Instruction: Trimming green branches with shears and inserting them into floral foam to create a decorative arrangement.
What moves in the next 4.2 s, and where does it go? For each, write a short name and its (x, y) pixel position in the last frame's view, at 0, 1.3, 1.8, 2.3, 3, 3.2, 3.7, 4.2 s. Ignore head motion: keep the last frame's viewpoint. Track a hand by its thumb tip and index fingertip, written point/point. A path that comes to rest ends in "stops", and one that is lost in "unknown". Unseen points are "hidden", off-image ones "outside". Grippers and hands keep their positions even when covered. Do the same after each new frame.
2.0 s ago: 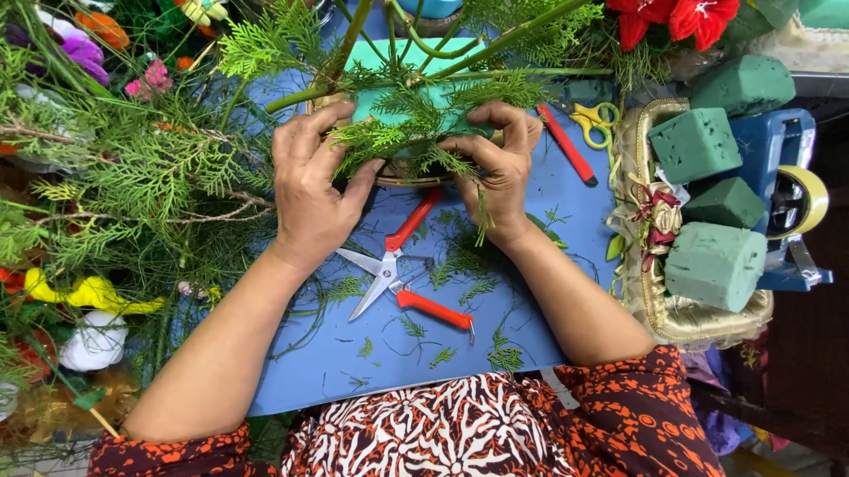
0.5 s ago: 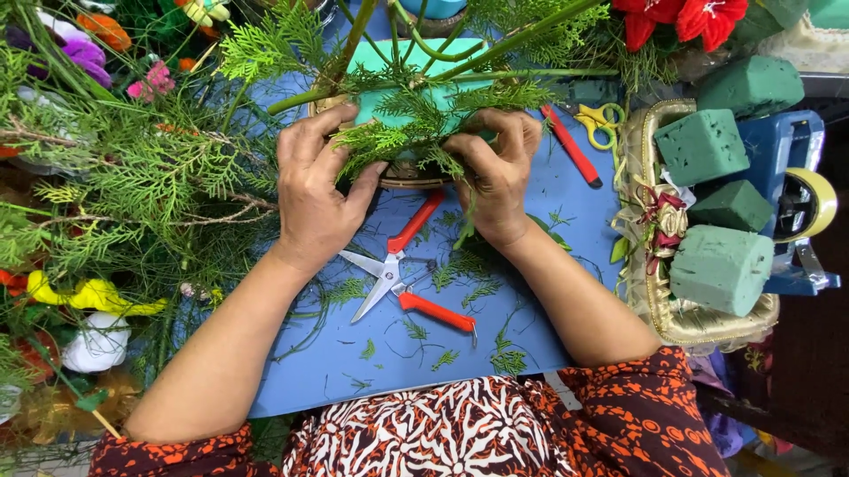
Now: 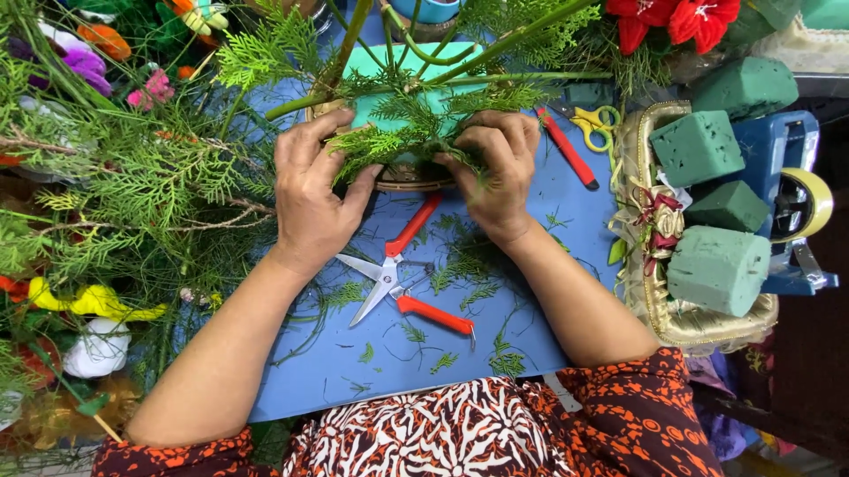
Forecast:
small green cypress sprig: (462, 159) (464, 179) (459, 203) (459, 204) (454, 197) (462, 194) (475, 182) (479, 176)
left hand: (373, 161)/(349, 170) (356, 161)/(302, 118) (380, 178)/(360, 155) (371, 170)/(333, 127) (352, 153)/(343, 145) (352, 154)/(344, 140) (349, 153)/(343, 138) (348, 152)/(344, 132)
right hand: (438, 150)/(459, 144) (458, 159)/(464, 143) (496, 159)/(487, 144) (430, 184)/(449, 163) (432, 162)/(429, 154) (441, 161)/(432, 156) (448, 159)/(433, 157) (442, 154)/(441, 152)

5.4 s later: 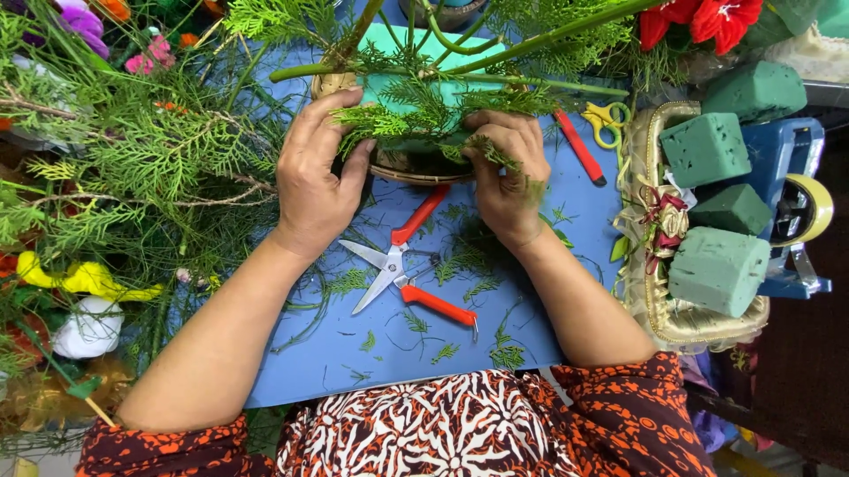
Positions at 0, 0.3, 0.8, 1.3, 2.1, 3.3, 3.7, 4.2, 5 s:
small green cypress sprig: (504, 160) (506, 159) (501, 172) (471, 176) hidden hidden hidden hidden hidden
left hand: (367, 137)/(360, 118) (369, 137)/(362, 129) (370, 149)/(323, 103) (408, 169)/(410, 156) (405, 163)/(403, 164) (393, 160)/(385, 167) (391, 157)/(391, 159) (359, 137)/(341, 130) (367, 139)/(364, 110)
right hand: (468, 139)/(473, 141) (481, 141)/(475, 147) (483, 157)/(473, 158) (446, 166)/(447, 158) (433, 208)/(433, 206) (418, 180)/(401, 158) (417, 153)/(416, 153) (429, 152)/(424, 154) (435, 147)/(424, 165)

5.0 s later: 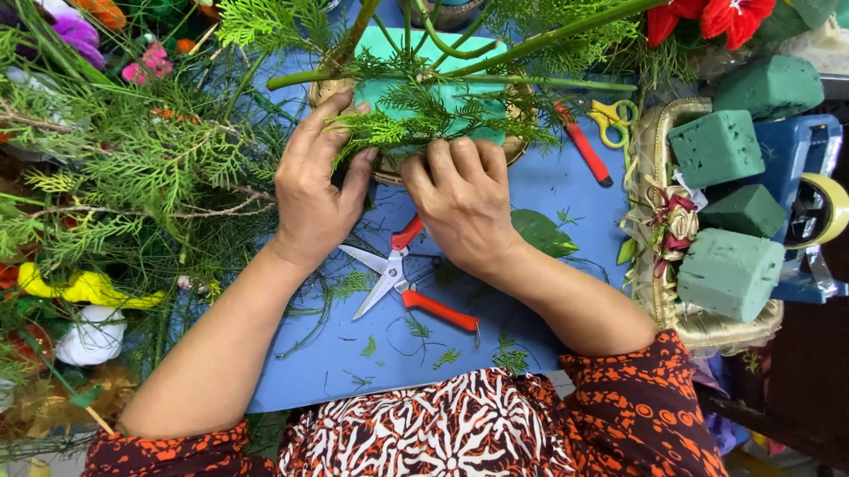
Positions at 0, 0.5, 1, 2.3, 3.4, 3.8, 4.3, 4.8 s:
small green cypress sprig: hidden hidden hidden hidden hidden (442, 142) (442, 142) (423, 137)
left hand: (365, 143)/(361, 114) (366, 142)/(362, 121) (370, 142)/(352, 135) (386, 145)/(359, 132) (384, 145)/(363, 135) (401, 147)/(357, 132) (397, 140)/(359, 116) (395, 142)/(364, 101)
right hand: (433, 151)/(423, 169) (425, 154)/(420, 158) (418, 145)/(411, 156) (404, 141)/(412, 151) (415, 135)/(412, 154) (503, 123)/(524, 112) (498, 169)/(543, 153) (444, 141)/(430, 149)

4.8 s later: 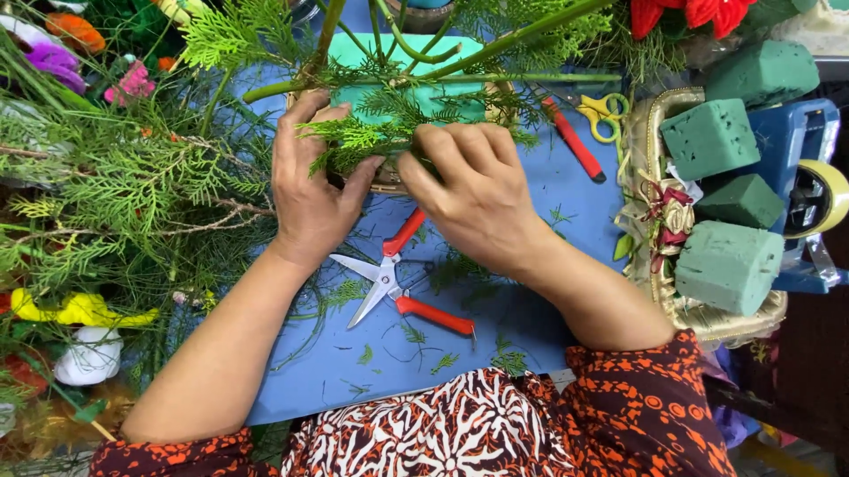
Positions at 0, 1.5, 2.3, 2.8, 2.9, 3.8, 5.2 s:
small green cypress sprig: (402, 146) (377, 136) (417, 150) stops
left hand: (377, 151)/(343, 111) (359, 147)/(338, 131) (367, 146)/(340, 123) (377, 149)/(338, 147) (373, 147)/(336, 146) (370, 150)/(343, 147) (344, 167)/(286, 105)
right hand: (423, 149)/(409, 157) (385, 140)/(372, 139) (417, 165)/(409, 163) (492, 182)/(535, 173) (486, 186)/(525, 179) (506, 158)/(522, 169) (501, 167)/(532, 150)

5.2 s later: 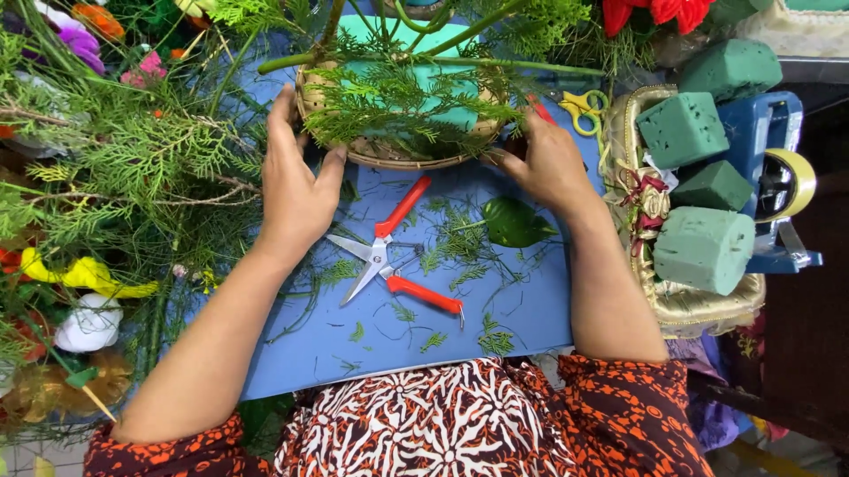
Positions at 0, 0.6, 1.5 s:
left hand: (340, 148)/(287, 87) (330, 220)/(330, 196) (214, 205)/(110, 182)

